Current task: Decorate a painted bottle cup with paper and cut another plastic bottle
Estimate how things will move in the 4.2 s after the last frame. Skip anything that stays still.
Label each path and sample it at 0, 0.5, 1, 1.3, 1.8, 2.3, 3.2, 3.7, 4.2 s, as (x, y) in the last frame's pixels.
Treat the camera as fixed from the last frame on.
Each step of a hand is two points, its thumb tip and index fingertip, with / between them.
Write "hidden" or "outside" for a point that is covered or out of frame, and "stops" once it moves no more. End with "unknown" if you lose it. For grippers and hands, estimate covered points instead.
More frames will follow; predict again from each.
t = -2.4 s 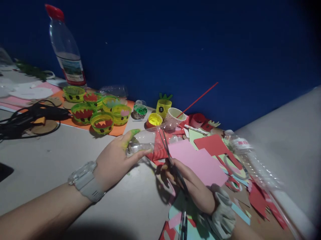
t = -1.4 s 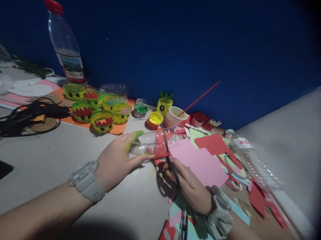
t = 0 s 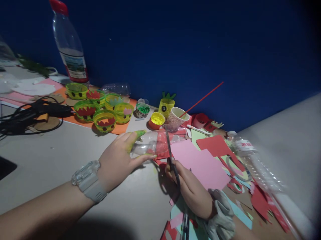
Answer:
right hand: (173, 169)/(165, 171) (173, 168)/(167, 172) (173, 168)/(168, 174) (174, 168)/(169, 176) (176, 168)/(168, 171) (175, 169)/(168, 174) (176, 171)/(170, 175) (175, 184)/(170, 177) (168, 181)/(173, 177)

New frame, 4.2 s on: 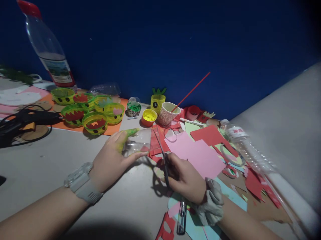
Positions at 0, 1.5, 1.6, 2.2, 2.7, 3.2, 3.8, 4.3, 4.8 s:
left hand: (145, 150)/(137, 131) (147, 151)/(139, 133) (147, 152)/(139, 133) (147, 151)/(140, 131) (145, 156)/(142, 133) (148, 162)/(140, 136) (148, 158)/(139, 136) stops
right hand: (163, 175)/(168, 170) (167, 166)/(173, 169) (168, 165)/(173, 168) (169, 163)/(172, 166) (170, 167)/(177, 166) (169, 174)/(174, 166) (167, 173)/(179, 173) (165, 171)/(175, 176) (166, 172)/(175, 177)

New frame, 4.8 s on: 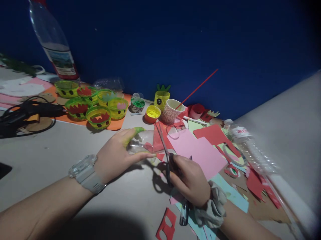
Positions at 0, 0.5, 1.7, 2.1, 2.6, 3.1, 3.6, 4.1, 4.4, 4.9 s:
black-handled scissors: (167, 153) (168, 153) (181, 147) (184, 145) (187, 133) (201, 165) (200, 156) (202, 149) (211, 147) (208, 150)
small clear plastic bottle (body and neck): (141, 143) (141, 142) (138, 136) (138, 134) (136, 128) (138, 131) stops
clear plastic bottle base piece: (173, 131) (173, 131) (173, 131) (173, 131) (176, 135) (161, 155) (157, 166) (170, 155) (174, 150) (172, 152)
left hand: (151, 152)/(144, 132) (152, 152)/(144, 131) (146, 142)/(134, 123) (140, 139)/(136, 123) (139, 139)/(138, 122) (158, 181)/(151, 126) (161, 179)/(162, 149) (179, 169)/(173, 143) (185, 169)/(176, 141) (176, 160)/(172, 145)
right hand: (169, 169)/(177, 174) (170, 164)/(172, 170) (176, 159)/(171, 157) (176, 152)/(177, 151) (185, 141)/(187, 133) (174, 164)/(183, 160) (177, 174)/(182, 157) (179, 158)/(185, 152) (189, 153)/(192, 148) (179, 158)/(190, 150)

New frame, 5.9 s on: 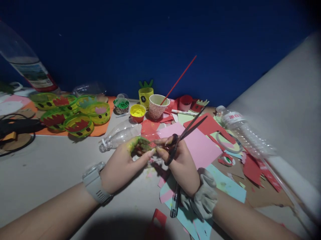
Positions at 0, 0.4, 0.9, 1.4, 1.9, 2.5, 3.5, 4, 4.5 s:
black-handled scissors: (179, 139) (175, 137) (167, 139) (168, 140) (167, 141) (169, 138) (172, 141) (170, 140) (159, 147)
clear plastic bottle base piece: (150, 149) (151, 145) (151, 145) (150, 150) (150, 152) (149, 147) (150, 148) (143, 138) (140, 140)
left hand: (154, 151)/(155, 149) (156, 149)/(156, 142) (154, 150)/(153, 140) (152, 148)/(153, 148) (149, 148)/(151, 152) (152, 147)/(152, 145) (158, 159)/(150, 140) (152, 152)/(139, 124) (151, 150)/(136, 127)
right hand: (158, 149)/(167, 145) (157, 149)/(160, 132) (155, 154)/(156, 141) (158, 154)/(158, 146) (158, 151)/(157, 147) (156, 148)/(155, 141) (155, 158)/(158, 134) (164, 142)/(160, 153) (157, 155)/(158, 168)

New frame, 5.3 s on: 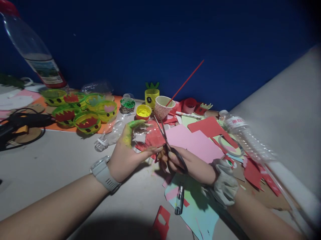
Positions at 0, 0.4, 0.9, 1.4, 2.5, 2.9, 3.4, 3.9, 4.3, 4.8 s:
black-handled scissors: (168, 145) (176, 153) (173, 158) (173, 157) (176, 157) (176, 163) (178, 164) (176, 157) (178, 156) (175, 171)
clear plastic bottle base piece: (149, 136) (150, 139) (156, 148) (153, 144) (150, 143) (157, 149) (160, 154) (157, 148) (155, 145) (158, 160)
left hand: (157, 148)/(144, 124) (158, 151)/(146, 124) (160, 159)/(152, 134) (161, 158)/(148, 131) (161, 154)/(149, 132) (163, 163)/(153, 137) (162, 162)/(157, 139) (165, 161)/(153, 133) (164, 158)/(149, 125) (158, 158)/(157, 140)
right hand: (166, 151)/(167, 164) (175, 163)/(172, 170) (171, 172)/(168, 175) (165, 165)/(171, 172) (193, 177)/(160, 175) (185, 181)/(164, 178) (167, 180)/(171, 181) (169, 165)/(171, 174) (174, 162)/(168, 177) (165, 189)/(165, 184)

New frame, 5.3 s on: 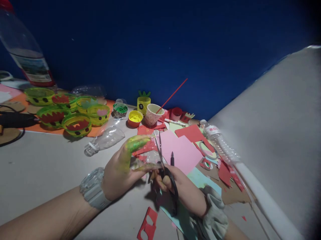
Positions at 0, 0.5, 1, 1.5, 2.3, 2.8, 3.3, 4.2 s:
black-handled scissors: (163, 167) (166, 159) (169, 160) (163, 170) (161, 162) (162, 163) (157, 161) (169, 148)
clear plastic bottle base piece: (148, 154) (146, 150) (150, 157) (149, 163) (146, 159) (151, 160) (148, 155) (144, 149)
left hand: (152, 166)/(147, 140) (153, 160)/(142, 134) (140, 139)/(149, 151) (144, 143)/(147, 163) (138, 138)/(143, 161) (145, 145)/(157, 153) (145, 141)/(153, 146) (132, 132)/(145, 140)
right hand: (164, 177)/(157, 183) (159, 164)/(157, 173) (162, 165)/(156, 170) (155, 179)/(157, 182) (155, 171)/(161, 181) (167, 163)/(157, 203) (163, 165)/(155, 183) (174, 160)/(158, 159)

